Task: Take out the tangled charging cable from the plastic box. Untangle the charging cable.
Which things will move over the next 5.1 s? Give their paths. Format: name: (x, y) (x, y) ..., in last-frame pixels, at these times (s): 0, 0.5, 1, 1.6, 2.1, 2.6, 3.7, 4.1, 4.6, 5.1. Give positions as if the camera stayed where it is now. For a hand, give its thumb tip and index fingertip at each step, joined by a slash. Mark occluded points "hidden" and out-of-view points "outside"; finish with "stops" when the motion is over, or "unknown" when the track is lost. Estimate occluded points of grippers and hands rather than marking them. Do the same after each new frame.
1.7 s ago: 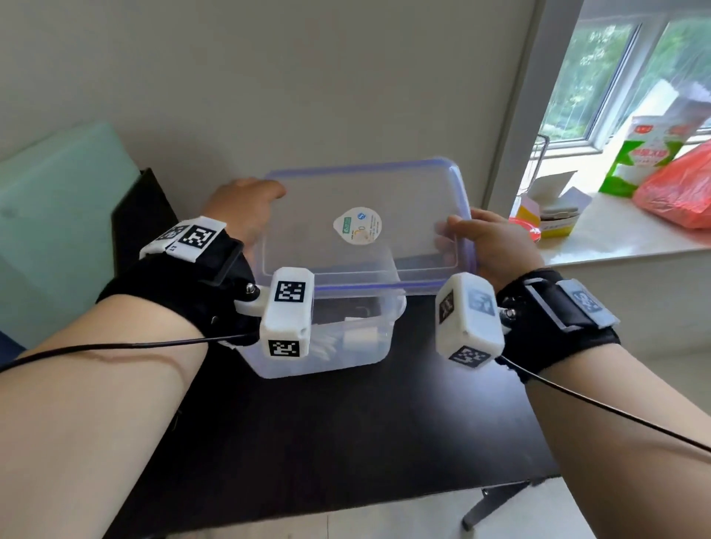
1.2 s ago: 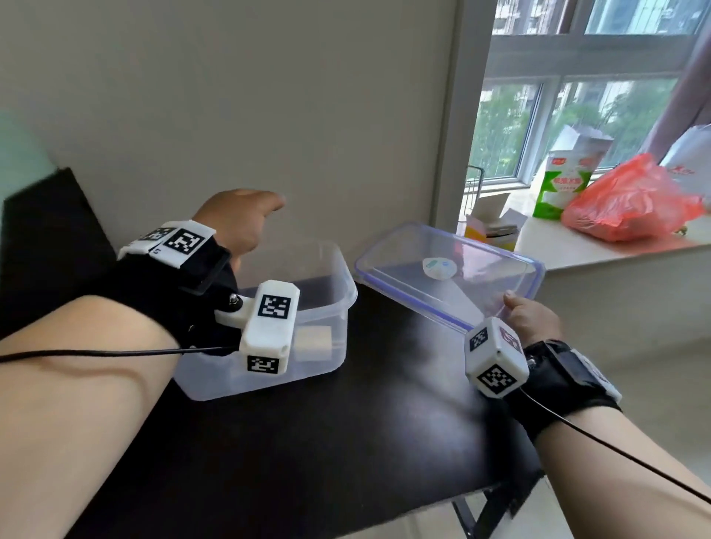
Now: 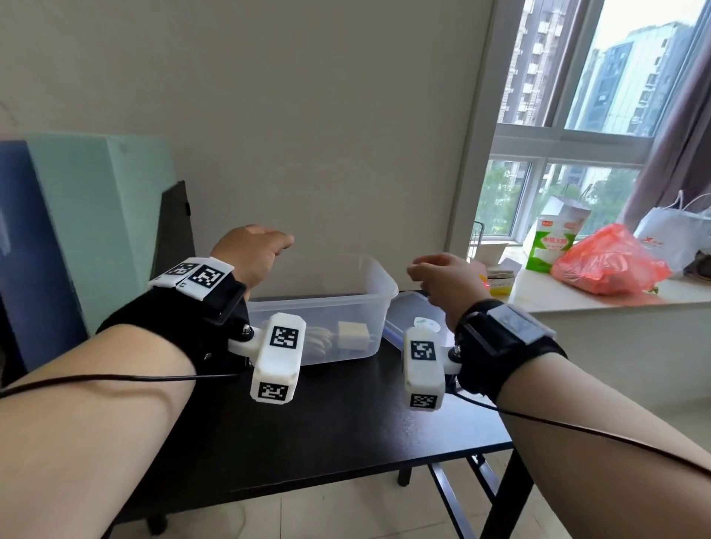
white charging cable: (318, 339) (318, 339) (303, 304) (282, 256) (347, 169) (421, 258) (393, 346) (374, 356) (375, 351) (364, 346)
white charger head: (353, 336) hidden hidden hidden (315, 250) (376, 303) (313, 404) stops
left hand: (296, 233)/(292, 243) (253, 266)/(258, 264) (242, 287)/(256, 263) (245, 284)/(249, 263) (322, 262)/(315, 222) (383, 328)/(385, 303) (350, 362)/(340, 330) (381, 352)/(358, 312) (362, 331)/(352, 317) (335, 324)/(330, 307)
right hand: (405, 270)/(408, 267) (302, 302)/(316, 300) (311, 307)/(317, 305) (300, 277)/(292, 270) (347, 207)/(334, 173) (427, 231)/(408, 255) (384, 352)/(378, 334) (371, 368)/(372, 341) (372, 351)/(368, 339) (362, 341)/(369, 340)

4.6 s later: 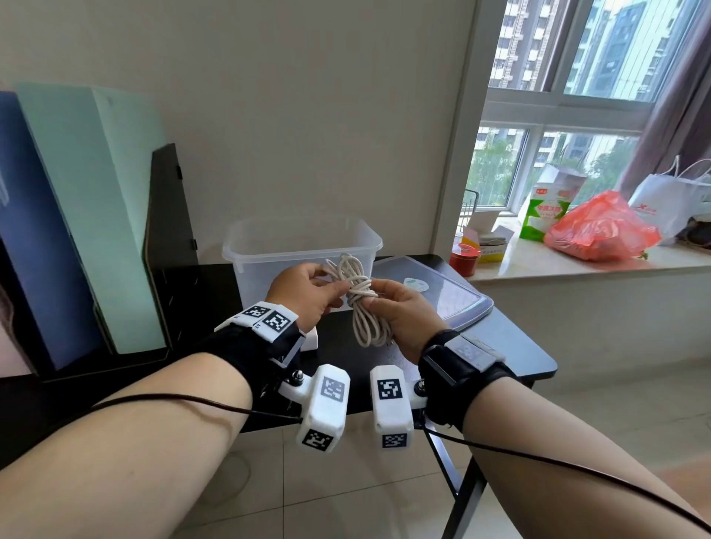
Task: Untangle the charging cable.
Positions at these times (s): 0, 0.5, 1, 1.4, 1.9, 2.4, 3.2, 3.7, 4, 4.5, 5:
white charging cable: (361, 298) (350, 293) (338, 296) (327, 317) (328, 285) (359, 285) (330, 291) (331, 270) (362, 267) (354, 273) (334, 272)
left hand: (349, 282)/(340, 270) (324, 276)/(319, 260) (318, 284)/(321, 279) (310, 290)/(312, 287) (299, 269)/(302, 273) (329, 322)/(333, 247) (301, 285)/(316, 277) (298, 256)/(302, 255) (331, 249)/(332, 245) (328, 273)/(329, 264) (290, 255)/(291, 250)
right hand: (359, 300)/(355, 289) (349, 290)/(356, 289) (341, 292)/(347, 289) (336, 292)/(340, 303) (362, 273)/(357, 283) (409, 262)/(398, 266) (489, 275)/(476, 268) (457, 294)/(462, 289) (384, 294)/(386, 243) (378, 278)/(373, 255) (453, 283)/(458, 267)

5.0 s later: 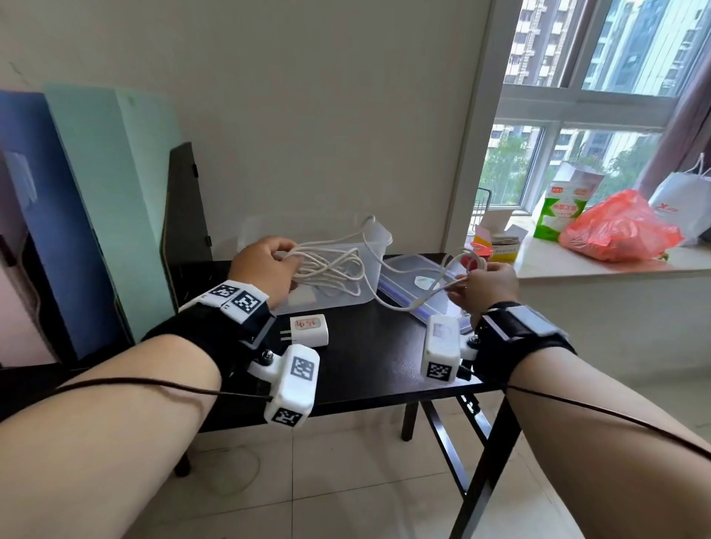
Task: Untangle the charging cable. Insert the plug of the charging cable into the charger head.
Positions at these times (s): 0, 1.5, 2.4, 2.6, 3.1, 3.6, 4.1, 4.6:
white charging cable: (344, 269) (357, 317) (347, 324) (355, 322) (383, 317) (386, 316) (382, 317) (381, 319)
white charger head: (309, 330) (271, 314) (269, 316) (294, 314) (353, 331) stops
left hand: (302, 252)/(303, 247) (262, 333)/(262, 304) (272, 336)/(272, 298) (297, 333)/(297, 292) (344, 345)/(350, 303) (346, 346)/(353, 304) (347, 348)/(352, 308) (351, 352)/(352, 305)
right hand: (464, 282)/(469, 265) (400, 287)/(391, 281) (367, 289)/(353, 286) (416, 289)/(406, 287) (433, 347)/(444, 349) (413, 301)/(415, 301) (395, 303)/(397, 303) (394, 304)/(395, 302)

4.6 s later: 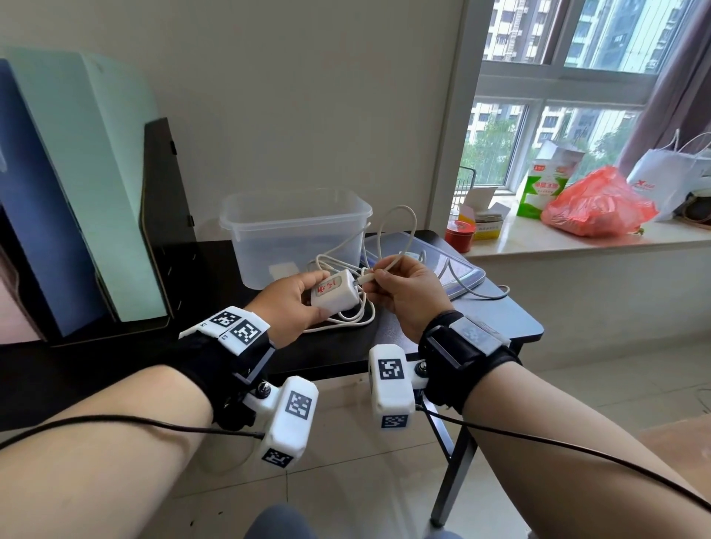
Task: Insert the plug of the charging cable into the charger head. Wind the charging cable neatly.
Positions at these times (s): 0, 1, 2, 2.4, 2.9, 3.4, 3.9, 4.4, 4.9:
white charging cable: (362, 287) (355, 262) (325, 272) (326, 275) (323, 277) (329, 269) (328, 261) (316, 264) (308, 267)
white charger head: (334, 292) (319, 323) (310, 310) (314, 305) (285, 313) (276, 321) (287, 319) (297, 310) (288, 300)
left hand: (333, 319)/(334, 276) (346, 292)/(361, 266) (321, 240)/(341, 257) (305, 217)/(316, 226) (310, 229)/(312, 238) (344, 277)/(328, 253) (334, 254)/(343, 250) (304, 230)/(316, 246) (269, 209)/(283, 221)
right hand: (374, 273)/(375, 269) (330, 276)/(336, 275) (335, 288)/(337, 277) (368, 290)/(357, 291) (354, 272)/(354, 269) (326, 211)/(337, 208) (335, 201)/(344, 186) (375, 251)/(372, 252) (378, 287)/(377, 284)

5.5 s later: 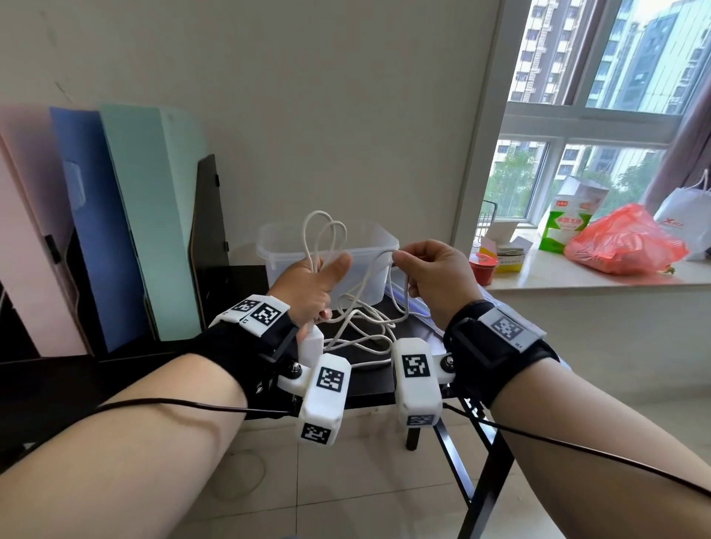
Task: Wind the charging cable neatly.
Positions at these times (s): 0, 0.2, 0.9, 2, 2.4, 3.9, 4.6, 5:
white charging cable: (350, 296) (349, 283) (335, 274) (270, 240) (290, 252) (297, 257) (286, 257) (316, 275)
white charger head: (310, 343) (313, 351) (317, 346) (311, 316) (299, 335) (322, 335) (308, 335) (309, 353)
left hand: (355, 248)/(338, 272) (381, 286)/(349, 287) (356, 266)/(353, 282) (284, 232)/(280, 235) (302, 244)/(300, 257) (315, 245)/(317, 269) (307, 249)/(302, 272) (345, 272)/(339, 288)
right hand: (393, 255)/(397, 261) (378, 243)/(382, 249) (365, 245)/(371, 237) (322, 395)/(324, 382) (357, 289)/(353, 305) (364, 314)/(373, 313) (367, 320)/(365, 319) (361, 276)/(361, 272)

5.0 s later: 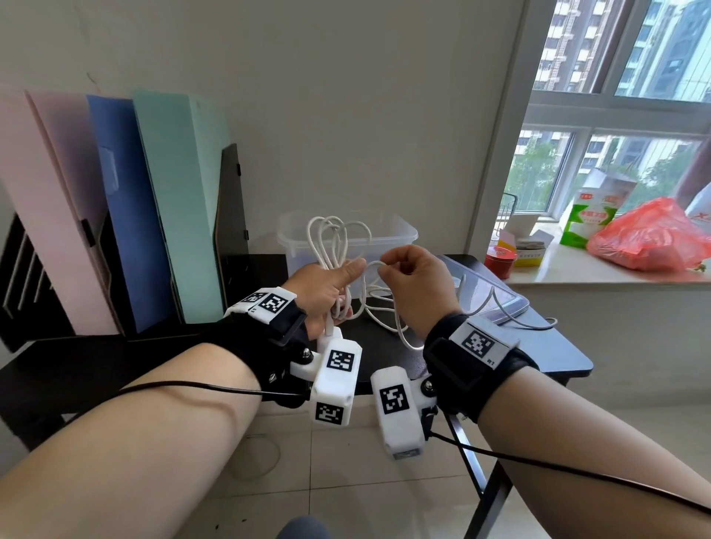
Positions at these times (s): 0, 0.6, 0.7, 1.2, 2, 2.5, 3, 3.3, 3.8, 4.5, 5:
white charging cable: (337, 261) (332, 256) (326, 253) (341, 267) (339, 257) (322, 245) (330, 259) (350, 260) (364, 265) (361, 261) (352, 252)
white charger head: (329, 338) (330, 336) (325, 334) (328, 346) (336, 341) (344, 326) (328, 337) (331, 339) (333, 343) (335, 342) (333, 332)
left hand: (365, 259)/(359, 275) (355, 258)/(352, 278) (347, 251)/(344, 272) (374, 262)/(368, 279) (366, 253)/(365, 283) (342, 235)/(349, 259) (352, 250)/(353, 276) (388, 255)/(372, 288) (391, 281)/(389, 291) (378, 270)/(393, 288) (373, 253)/(370, 260)
right hand: (381, 263)/(381, 260) (372, 302)/(375, 297) (377, 303)/(385, 305) (371, 259)/(379, 269) (380, 252)/(384, 267) (388, 312)/(390, 321) (393, 275)/(397, 263) (391, 260)/(399, 248) (383, 261)/(388, 245) (405, 253)/(403, 258) (412, 242)/(410, 225)

